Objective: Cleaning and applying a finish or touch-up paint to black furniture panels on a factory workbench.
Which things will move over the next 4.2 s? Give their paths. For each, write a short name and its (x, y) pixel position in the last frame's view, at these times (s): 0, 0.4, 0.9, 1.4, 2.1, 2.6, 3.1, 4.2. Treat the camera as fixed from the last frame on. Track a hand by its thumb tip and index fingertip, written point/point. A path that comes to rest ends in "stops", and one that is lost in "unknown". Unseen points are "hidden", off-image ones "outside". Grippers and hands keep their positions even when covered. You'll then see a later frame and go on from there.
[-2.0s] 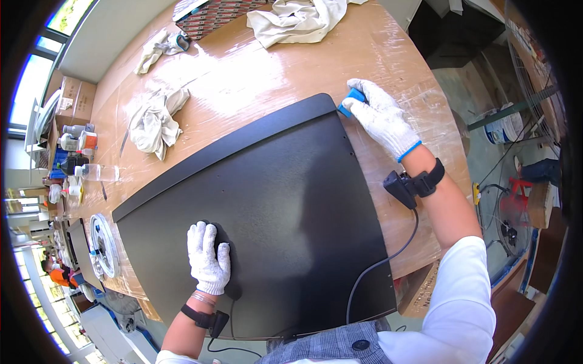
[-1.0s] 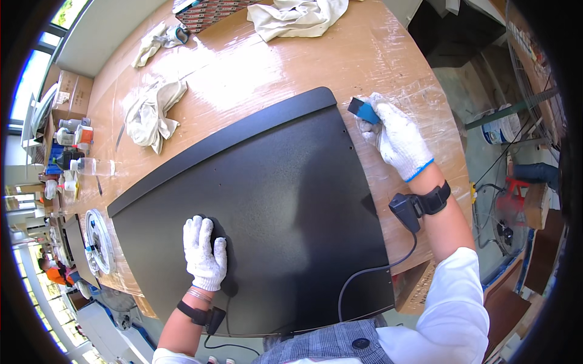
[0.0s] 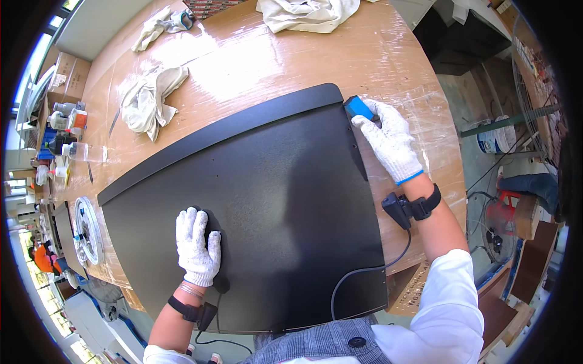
blue sponge paint applicator: (358, 108) (357, 106) (359, 105) (368, 103) (349, 101) (342, 102) (332, 106) (285, 115)
right hand: (356, 119)/(363, 106) (355, 117)/(364, 105) (356, 115)/(364, 106) (374, 112)/(371, 96) (353, 113)/(344, 87) (348, 110)/(337, 87) (336, 115)/(331, 90) (293, 124)/(281, 101)

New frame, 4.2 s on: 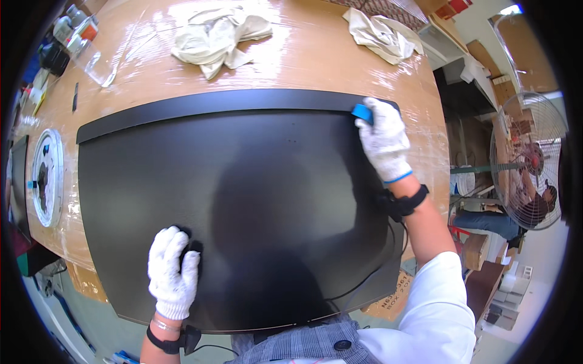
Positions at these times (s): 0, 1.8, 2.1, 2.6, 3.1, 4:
blue sponge paint applicator: (362, 113) (201, 116) (168, 123) (120, 131) (99, 138) (105, 136)
left hand: (187, 255)/(182, 238) (116, 268)/(125, 281) (117, 268)/(126, 280) (118, 272)/(127, 282) (117, 273)/(126, 281) (116, 267)/(125, 278)
right hand: (361, 122)/(368, 101) (206, 125)/(193, 101) (175, 130)/(158, 110) (127, 138)/(112, 122) (105, 141)/(91, 128) (113, 143)/(102, 127)

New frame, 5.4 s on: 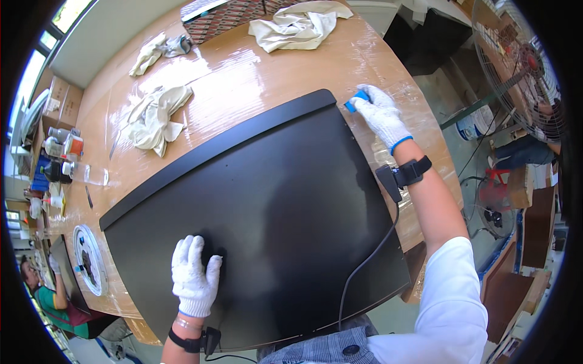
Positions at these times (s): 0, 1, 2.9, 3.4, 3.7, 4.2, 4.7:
blue sponge paint applicator: (356, 101) (347, 102) (387, 179) (387, 185) (397, 210) (403, 235) (384, 184)
left hand: (214, 261)/(199, 242) (218, 257)/(208, 237) (211, 249)/(203, 231) unknown
right hand: (355, 101)/(360, 89) (345, 101)/(348, 92) (386, 189)/(390, 168) (385, 195)/(387, 174) (394, 217)/(399, 195) (402, 240)/(404, 220) (384, 191)/(386, 172)

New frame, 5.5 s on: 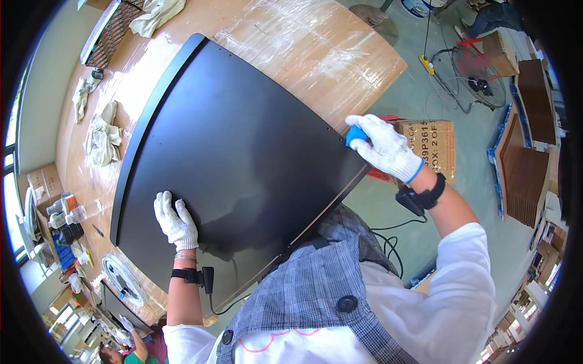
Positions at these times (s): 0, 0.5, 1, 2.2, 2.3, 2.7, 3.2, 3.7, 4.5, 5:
blue sponge paint applicator: (356, 136) (352, 130) (369, 143) (385, 158) (380, 157) (341, 119) (271, 58) (300, 82) (347, 172) (228, 302)
right hand: (354, 142)/(349, 119) (350, 135)/(346, 112) (362, 148)/(360, 126) (381, 163)/(377, 142) (375, 160)/(372, 138) (340, 124)/(338, 101) (267, 66)/(269, 48) (305, 83)/(303, 65) (359, 150)/(345, 138) (222, 298)/(222, 284)

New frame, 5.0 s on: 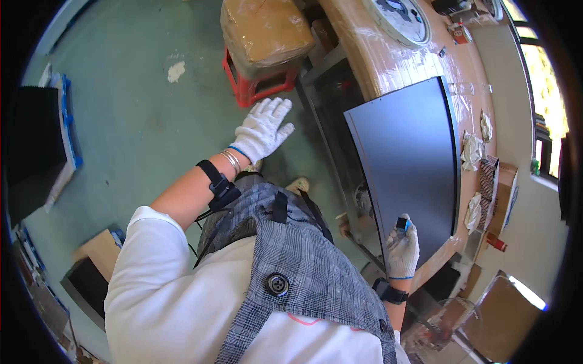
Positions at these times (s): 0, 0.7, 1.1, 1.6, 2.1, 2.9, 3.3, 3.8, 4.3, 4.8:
large black furniture panel: (412, 164) (412, 164) (412, 164) (412, 164) (412, 164) (412, 164) (412, 164) (409, 178) (437, 176) (483, 167)
blue sponge paint applicator: (403, 224) (413, 190) (442, 164) (419, 80) (414, 61) (424, 59) stops
left hand: (291, 128)/(289, 102) (356, 155)/(358, 137) (376, 125)/(376, 111) (346, 71)/(344, 64) (302, 41)/(299, 38) (360, 79)/(376, 77) (336, 66)/(365, 65) (335, 76)/(362, 61) (416, 88)/(436, 82) (489, 82)/(484, 72)
right hand: (413, 227)/(405, 216) (423, 190)/(402, 183) (442, 168)/(435, 155) (415, 86)/(415, 88) (402, 60)/(413, 71) (417, 184)/(411, 183) (375, 221)/(368, 214) (375, 223)/(374, 220) (440, 268)/(438, 260) (494, 285)/(496, 269)

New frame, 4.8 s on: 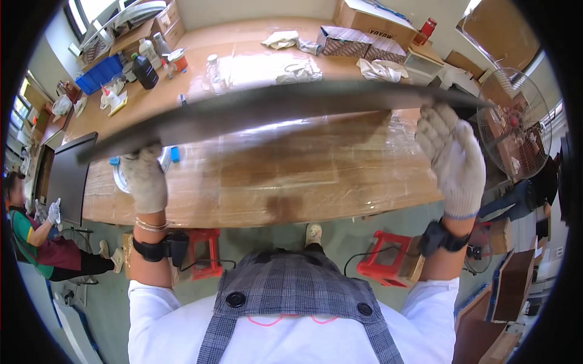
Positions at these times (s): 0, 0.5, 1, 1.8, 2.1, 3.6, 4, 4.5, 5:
large black furniture panel: (287, 105) (294, 66) (296, 72) (319, 186) (319, 174) (339, 173) stops
crumpled white rag: (300, 72) (300, 72) (300, 72) (300, 72) (300, 72) (369, 115) (341, 140) (395, 190) (408, 216)
left hand: (151, 142)/(147, 141) (114, 128)/(111, 125) (148, 159)/(148, 158) (213, 195)/(211, 204) (215, 183)/(211, 194) (190, 200)/(181, 194) (185, 194)/(176, 188) (189, 182)/(182, 179) (232, 201)/(222, 179)
right hand: (467, 124)/(443, 108) (436, 77)/(430, 78) (425, 75)/(416, 82) (423, 169)/(425, 174) (424, 151)/(429, 157) (355, 115)/(359, 115) (348, 135)/(350, 138) (374, 185)/(381, 177) (396, 211)/(408, 203)

